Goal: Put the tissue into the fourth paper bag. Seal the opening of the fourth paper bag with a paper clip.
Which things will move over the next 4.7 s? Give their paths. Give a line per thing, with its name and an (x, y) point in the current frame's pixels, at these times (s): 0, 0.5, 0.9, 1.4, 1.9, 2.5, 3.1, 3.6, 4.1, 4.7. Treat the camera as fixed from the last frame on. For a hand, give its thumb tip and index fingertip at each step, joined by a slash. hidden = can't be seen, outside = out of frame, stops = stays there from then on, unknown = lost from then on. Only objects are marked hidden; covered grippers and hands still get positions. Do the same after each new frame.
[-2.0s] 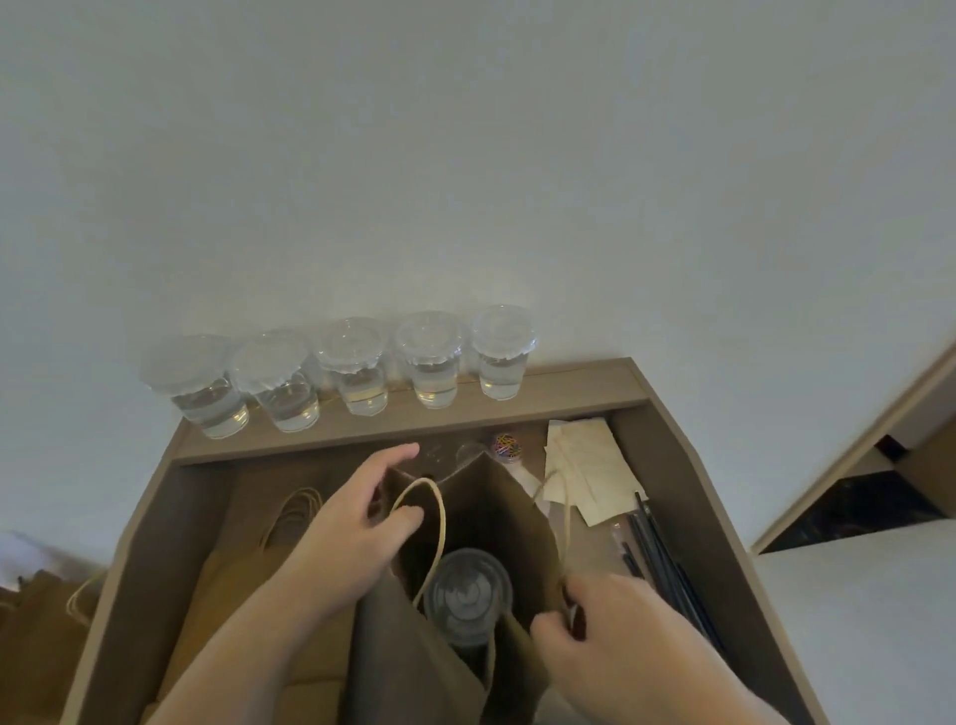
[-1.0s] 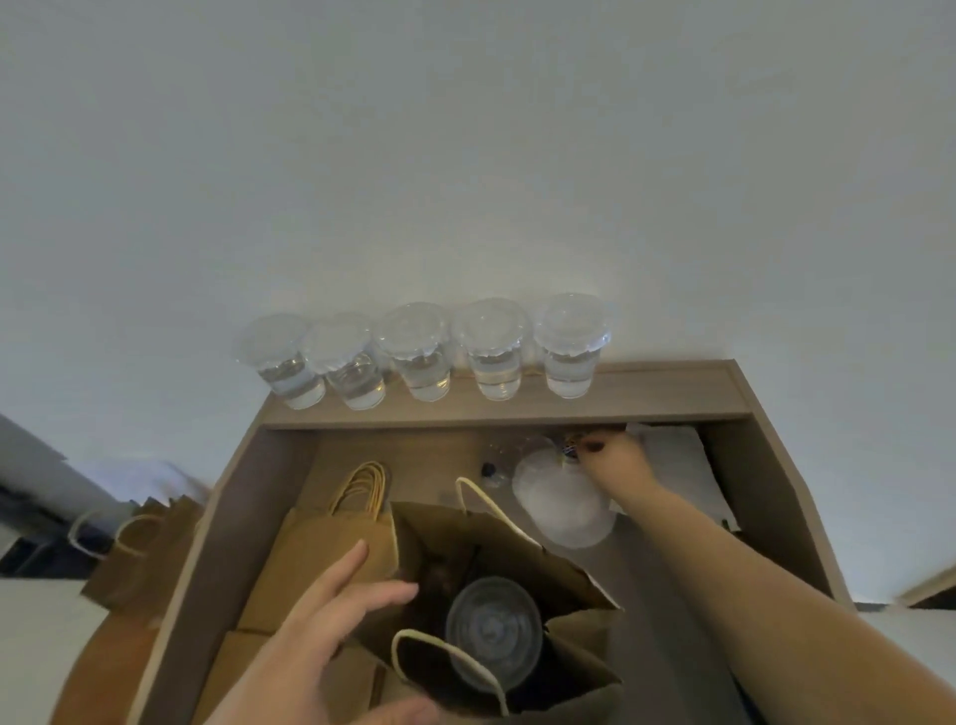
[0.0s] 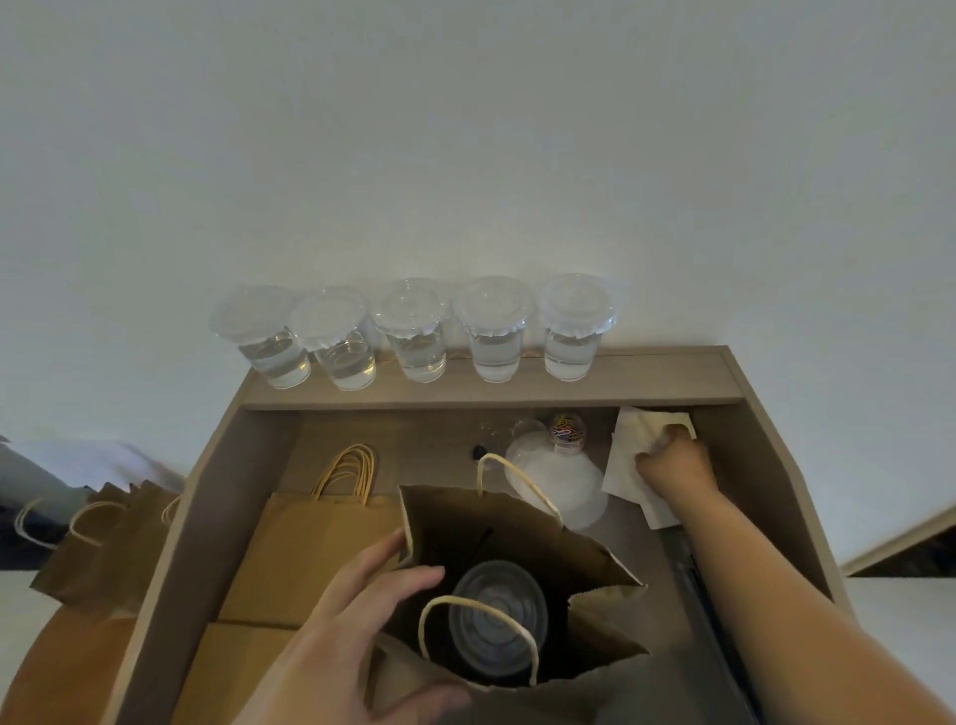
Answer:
brown paper bag: (511, 620) (509, 639) (504, 651) (472, 651) (479, 682) (456, 644) (509, 618) (507, 623) (509, 602) (517, 584)
white paper tissue: (657, 460) (654, 464) (668, 441) (498, 656) (521, 617) (442, 626) (490, 598) (503, 608) (506, 572) (506, 565)
left hand: (469, 721)/(446, 554) outside/(432, 563) outside/(429, 569) outside/(440, 587) outside/(444, 664) (382, 703)/(371, 533) (429, 707)/(434, 621) (438, 662)/(432, 630) (468, 587)/(467, 520) (459, 551)/(457, 542)
right hand: (647, 460)/(664, 444) (648, 441)/(665, 440) (679, 449)/(675, 443) (492, 520)/(481, 553) (526, 561)/(525, 563) (706, 564)/(631, 574) outside/(579, 659) (588, 656)/(576, 621) (577, 575)/(569, 548) (568, 455)/(554, 462)

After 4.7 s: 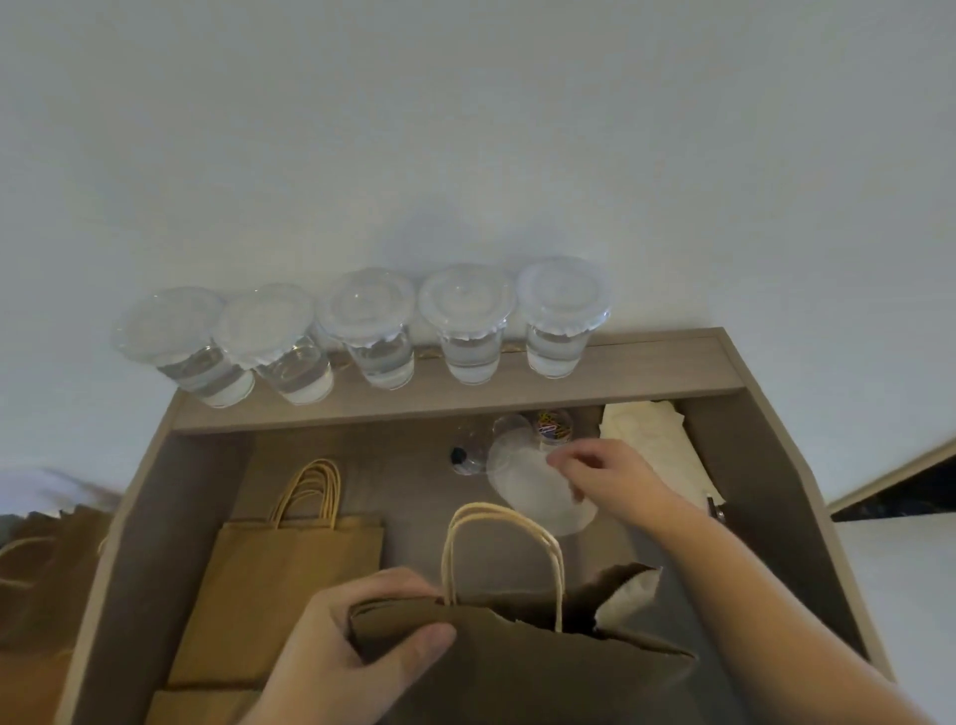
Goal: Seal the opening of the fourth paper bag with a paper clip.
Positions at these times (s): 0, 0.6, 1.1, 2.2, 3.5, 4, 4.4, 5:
brown paper bag: (523, 658) (522, 652) (524, 664) outside outside outside outside outside
white paper tissue: (508, 635) (508, 629) (508, 631) (484, 722) hidden hidden hidden hidden
paper clip: hidden hidden hidden (477, 560) (511, 652) (500, 642) (487, 638) (494, 637)
left hand: (450, 624)/(446, 600) (452, 629)/(449, 591) (444, 640)/(441, 596) (471, 547)/(479, 580) (518, 664)/(521, 636) (508, 656)/(514, 634) (508, 651)/(505, 636) (515, 669)/(520, 649)
right hand: (560, 462)/(544, 469) (555, 422)/(557, 439) (568, 423)/(565, 430) (497, 571)/(476, 565) (506, 641)/(531, 662) (501, 638)/(522, 650) (487, 629)/(501, 628) (491, 630)/(505, 623)

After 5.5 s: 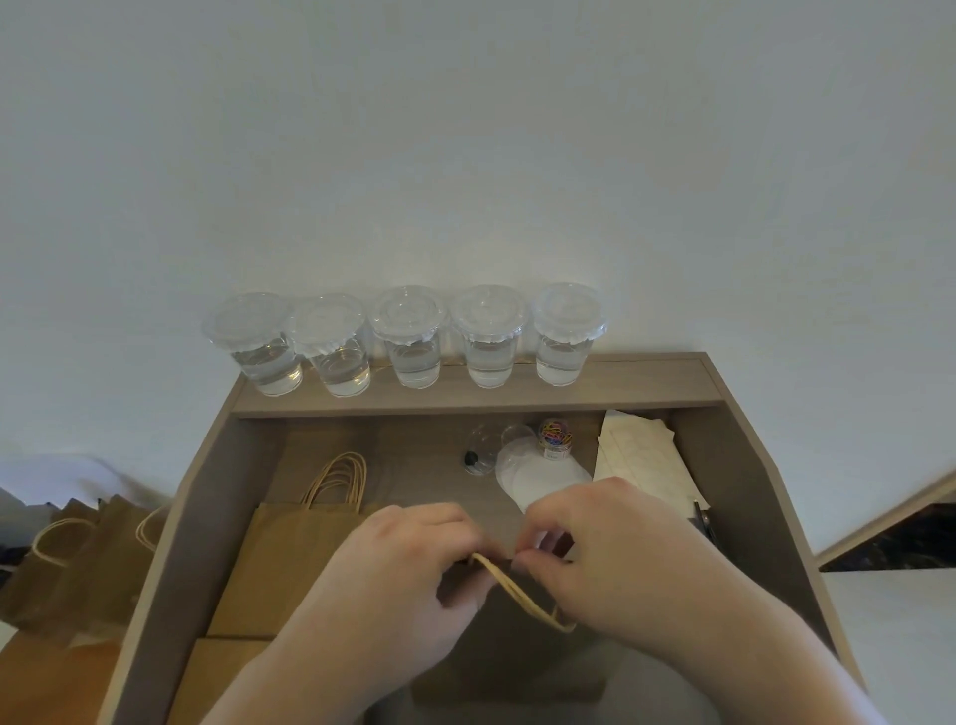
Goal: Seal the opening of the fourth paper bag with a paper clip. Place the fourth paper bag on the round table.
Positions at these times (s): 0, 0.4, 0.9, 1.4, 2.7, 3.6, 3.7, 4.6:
brown paper bag: (508, 640) (509, 634) (509, 607) (523, 617) hidden outside outside outside
paper clip: (511, 559) (509, 549) (506, 536) (529, 552) hidden outside hidden hidden
left hand: (505, 569)/(512, 559) (499, 560)/(510, 552) (482, 540)/(480, 517) (466, 559)/(485, 536) unknown
right hand: (504, 548)/(511, 550) (501, 548)/(504, 550) (586, 538)/(556, 494) (619, 591)/(609, 571) unknown

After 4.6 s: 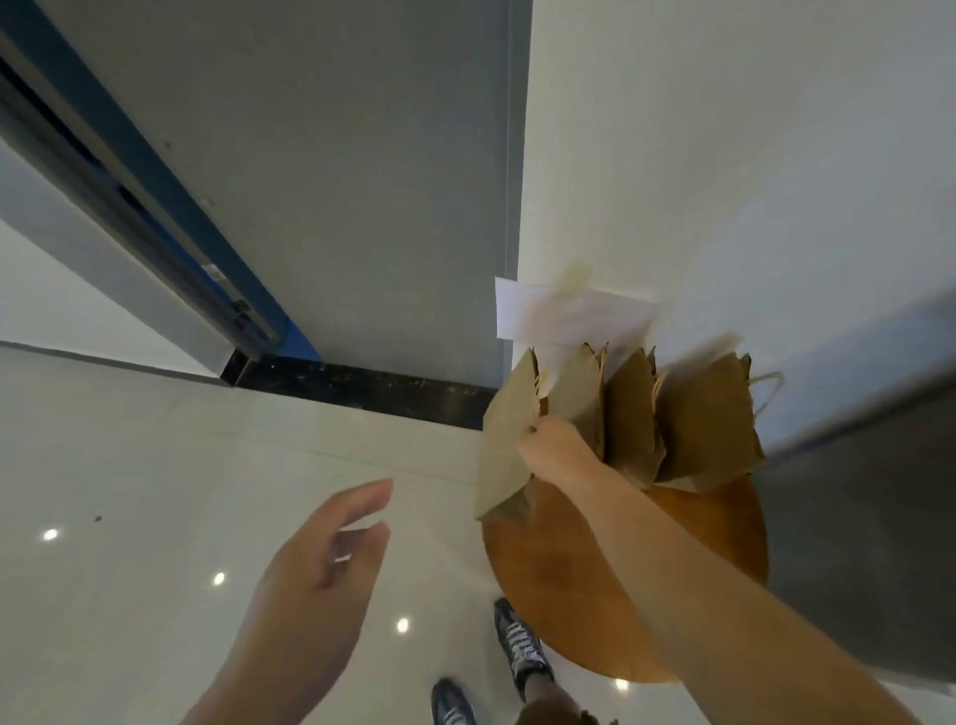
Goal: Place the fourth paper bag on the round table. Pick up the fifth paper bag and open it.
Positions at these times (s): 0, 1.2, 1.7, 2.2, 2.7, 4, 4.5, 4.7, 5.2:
brown paper bag: (511, 441) (524, 414) stops
left hand: (377, 526)/(392, 483) (378, 420)/(384, 378) (551, 506)/(549, 405) outside outside outside outside outside outside
right hand: (527, 432)/(528, 450) (523, 415)/(556, 392) (677, 615)/(733, 567) outside outside outside outside unknown

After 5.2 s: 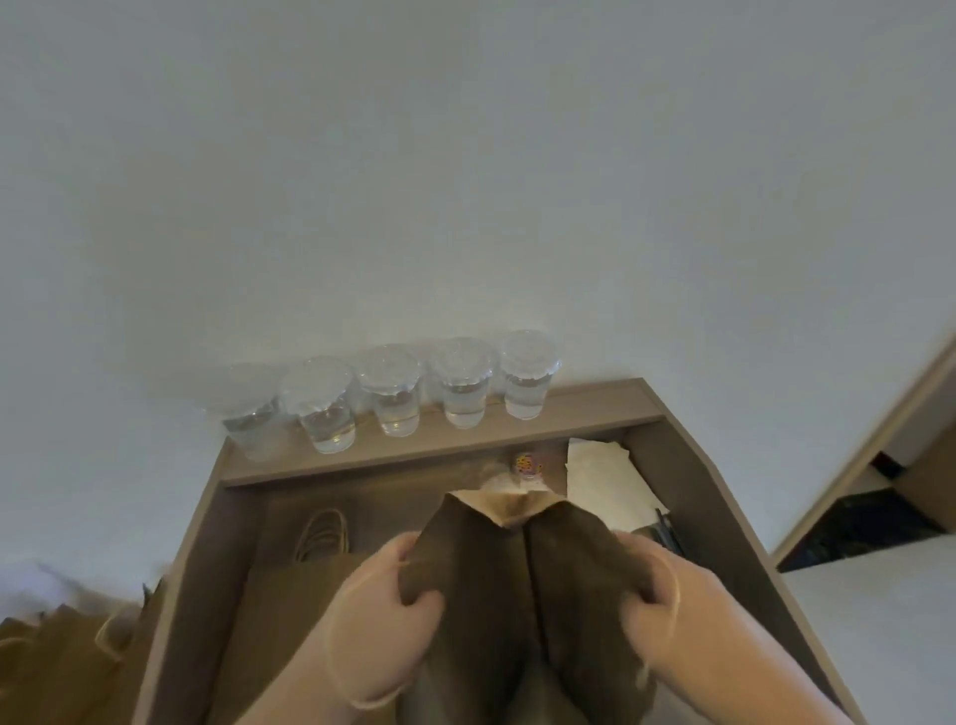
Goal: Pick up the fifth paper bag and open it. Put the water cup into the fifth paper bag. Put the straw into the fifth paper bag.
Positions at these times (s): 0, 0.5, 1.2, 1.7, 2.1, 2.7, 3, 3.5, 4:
brown paper bag: (523, 613) (493, 651) (494, 572) (509, 583) (520, 605) (511, 622) (523, 612) (534, 600) (504, 584)
lidded plastic water cup: (527, 375) (527, 375) (528, 375) (530, 377) (528, 465) (510, 558) (502, 565) (489, 575) (506, 574)
left hand: (435, 590)/(455, 542) (445, 607)/(472, 518) (437, 546)/(451, 519) (470, 536)/(463, 510) (488, 514)/(490, 515) (465, 542)/(471, 528) (466, 546)/(492, 530) (450, 547)/(475, 516) (460, 531)/(476, 511)
right hand: (596, 593)/(587, 548) (520, 651)/(499, 600) (517, 358)/(550, 315) (516, 369)/(533, 318) (526, 484)/(532, 381) (519, 606)/(500, 510) (514, 590)/(484, 522) (491, 587)/(492, 565) (663, 450)/(661, 480)

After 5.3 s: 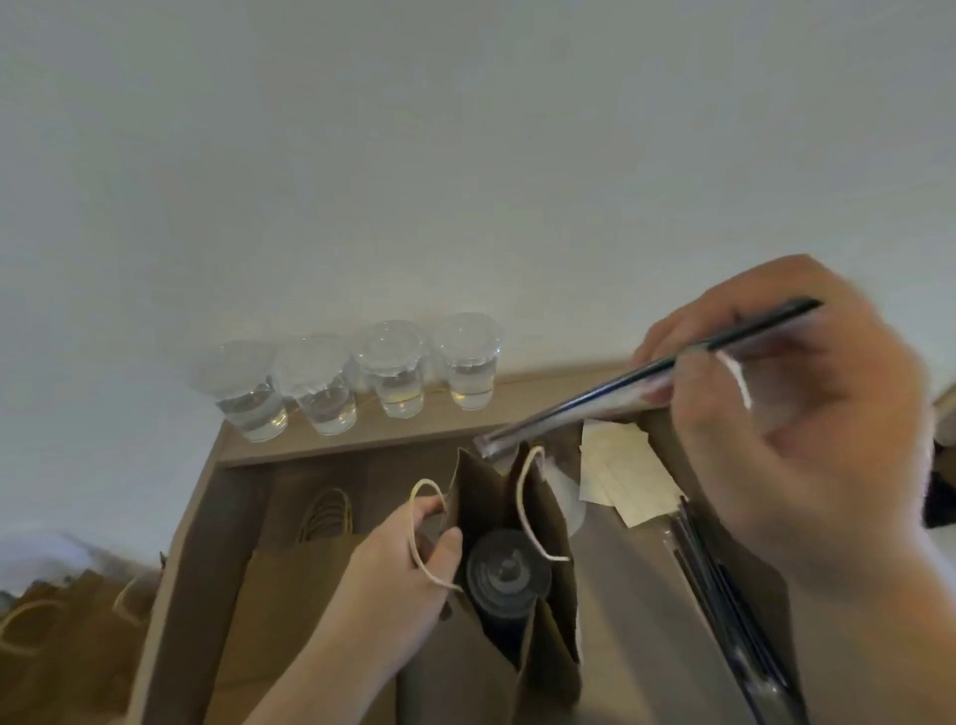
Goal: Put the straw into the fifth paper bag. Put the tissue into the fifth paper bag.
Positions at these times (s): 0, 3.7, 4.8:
brown paper bag: (508, 590) (529, 591) (527, 604)
white paper tissue: (632, 472) (563, 576) hidden
left hand: (459, 528)/(458, 508) (454, 596)/(453, 559) (482, 561)/(474, 566)
right hand: (679, 364)/(672, 357) (544, 705)/(571, 629) (571, 539)/(558, 547)

